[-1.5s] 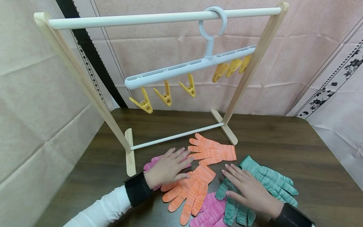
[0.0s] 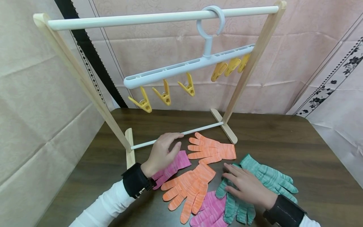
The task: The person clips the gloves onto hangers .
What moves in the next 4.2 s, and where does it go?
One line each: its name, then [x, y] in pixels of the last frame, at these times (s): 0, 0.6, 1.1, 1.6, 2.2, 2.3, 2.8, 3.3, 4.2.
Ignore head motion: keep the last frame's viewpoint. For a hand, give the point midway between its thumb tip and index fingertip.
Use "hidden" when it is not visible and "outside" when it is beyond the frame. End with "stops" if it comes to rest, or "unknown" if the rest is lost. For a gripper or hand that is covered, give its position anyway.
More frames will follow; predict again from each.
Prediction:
left hand: [181, 139] [175, 131] [168, 124] [169, 120] [170, 118] [170, 117] [168, 117] [160, 108] [159, 101]
right hand: [222, 182] [218, 180] [216, 183] [215, 181] [214, 180] [214, 180] [213, 178] [212, 176] [210, 175]

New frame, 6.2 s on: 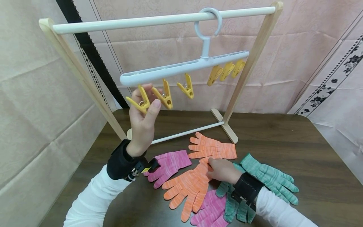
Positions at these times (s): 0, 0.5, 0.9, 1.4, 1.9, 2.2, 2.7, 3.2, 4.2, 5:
light blue hanger with yellow clips: [191, 66] [191, 65] [191, 65] [191, 65] [194, 65] [196, 65] [198, 65] [199, 65] [200, 64] [202, 63]
left hand: [155, 94] [150, 94] [144, 94] [139, 94] [143, 98] [147, 102] [152, 104] [153, 106] [155, 108] [160, 109]
right hand: [207, 172] [208, 173] [208, 174] [209, 174] [209, 174] [209, 174] [209, 174] [209, 174] [210, 171] [205, 164]

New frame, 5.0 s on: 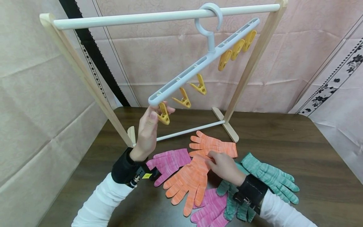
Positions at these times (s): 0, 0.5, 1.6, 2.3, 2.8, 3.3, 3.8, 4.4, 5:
light blue hanger with yellow clips: [205, 61] [205, 60] [207, 59] [208, 59] [208, 59] [210, 59] [213, 59] stops
orange knit glove: [192, 178] [191, 174] [190, 166] [190, 161] [189, 159] [188, 157] [185, 156] [183, 155] [182, 153]
left hand: [162, 107] [162, 107] [165, 109] [167, 110] [168, 110] [170, 112] [171, 111] [172, 113] [175, 114]
right hand: [206, 163] [203, 156] [198, 150] [197, 148] [194, 145] [192, 143] [189, 142] [187, 142] [185, 140]

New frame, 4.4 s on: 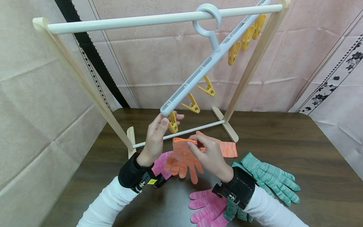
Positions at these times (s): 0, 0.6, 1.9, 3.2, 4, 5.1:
orange knit glove: [183, 156] [181, 154] [180, 151] [183, 154] [182, 152] [180, 146]
right hand: [186, 143] [184, 141] [181, 136] [182, 135] [181, 135] [180, 133]

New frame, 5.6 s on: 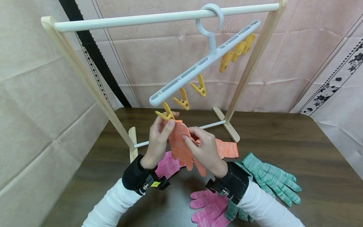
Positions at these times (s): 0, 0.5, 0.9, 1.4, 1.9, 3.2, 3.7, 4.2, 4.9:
light blue hanger with yellow clips: [206, 61] [204, 62] [202, 62] [200, 63] stops
orange knit glove: [180, 143] [177, 140] [174, 139] [172, 137] [170, 136] [149, 115] stops
left hand: [173, 116] [168, 114] [162, 114] [157, 113] [154, 118] [166, 127] [170, 125] [176, 125] [172, 112]
right hand: [181, 135] [181, 138] [180, 141] [181, 144] [187, 146] [196, 149] [202, 149] stops

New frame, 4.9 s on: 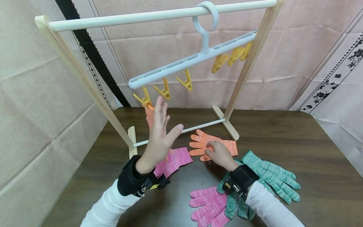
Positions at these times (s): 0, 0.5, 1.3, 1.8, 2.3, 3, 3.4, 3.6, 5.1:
orange knit glove: [213, 145] [213, 145] [213, 146] [211, 155] [211, 162] stops
left hand: [169, 110] [166, 103] [163, 98] [161, 97] [161, 97] [160, 92] [160, 87] [161, 85] [161, 84]
right hand: [204, 149] [204, 151] [204, 153] [205, 154] [204, 157] [205, 155] stops

